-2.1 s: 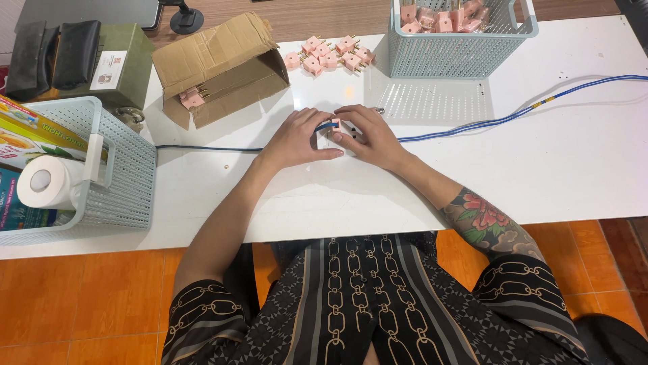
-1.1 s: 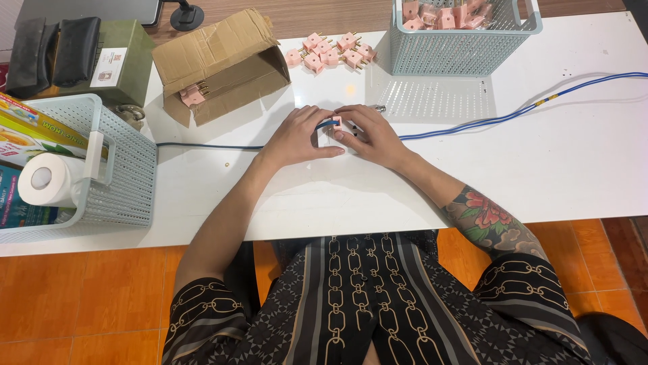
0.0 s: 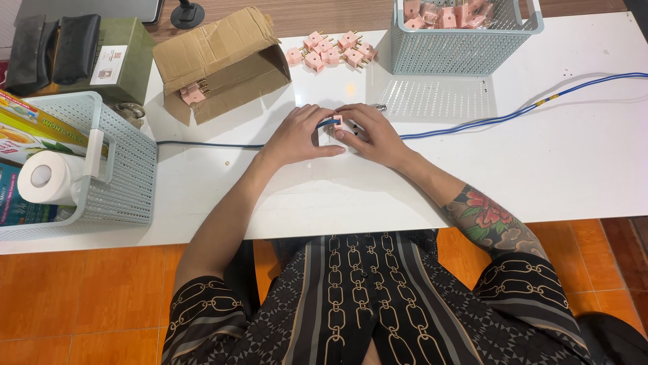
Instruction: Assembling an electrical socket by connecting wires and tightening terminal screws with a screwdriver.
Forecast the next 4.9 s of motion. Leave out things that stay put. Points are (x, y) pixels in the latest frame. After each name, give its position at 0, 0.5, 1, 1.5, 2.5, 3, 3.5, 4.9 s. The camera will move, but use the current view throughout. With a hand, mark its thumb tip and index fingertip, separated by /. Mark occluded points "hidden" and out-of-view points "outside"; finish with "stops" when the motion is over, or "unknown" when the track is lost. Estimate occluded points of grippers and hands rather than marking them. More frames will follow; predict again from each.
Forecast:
pink plug with dark blue cord: (338, 122) (337, 123) (338, 120) (343, 110) (357, 114) (355, 117) (355, 120) (356, 122)
left hand: (344, 153)/(335, 115) (344, 154)/(335, 116) (344, 152)/(336, 115) (344, 151)/(331, 101) (343, 149)/(333, 115) (344, 152)/(334, 115) stops
right hand: (335, 133)/(334, 118) (335, 134)/(333, 118) (331, 129)/(334, 119) (335, 120)/(339, 107) (352, 119)/(350, 115) (349, 123)/(348, 112) (342, 137)/(344, 109) (348, 150)/(345, 112)

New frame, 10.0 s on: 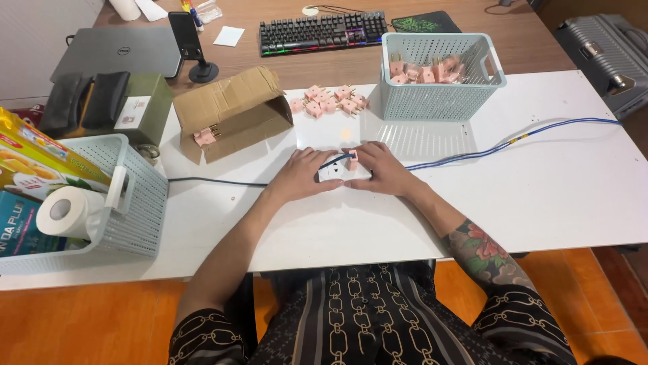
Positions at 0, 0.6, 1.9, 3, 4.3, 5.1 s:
left hand: (343, 184)/(337, 152) (342, 183)/(336, 151) (343, 182)/(334, 140) (340, 186)/(335, 158) (349, 187)/(341, 143) (332, 214)/(338, 219)
right hand: (346, 187)/(344, 156) (345, 185)/(344, 153) (345, 184)/(344, 152) (348, 187)/(346, 154) (345, 181)/(349, 134) (302, 241)/(307, 214)

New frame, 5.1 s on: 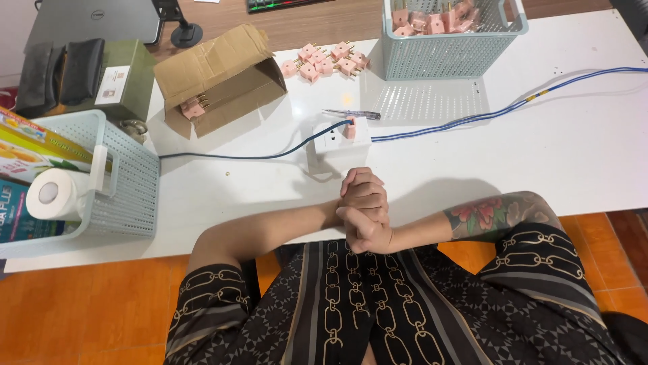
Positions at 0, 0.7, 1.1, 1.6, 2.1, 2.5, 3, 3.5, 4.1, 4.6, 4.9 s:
left hand: (338, 187)/(344, 192) (346, 187)/(350, 176) (369, 187)/(369, 173) (398, 181)/(397, 159) (341, 154)/(324, 88) (340, 154)/(335, 121) (340, 158)/(335, 122) (338, 158)/(332, 123) (342, 155)/(337, 119) stops
right hand: (308, 217)/(311, 189) (366, 229)/(345, 204) (369, 232)/(346, 204) (362, 210)/(349, 192) (362, 136)/(364, 95) (349, 151)/(346, 115) (348, 155)/(346, 120) (347, 156)/(346, 121) (345, 154)/(344, 117) (347, 153)/(345, 118) (349, 145)/(346, 119)

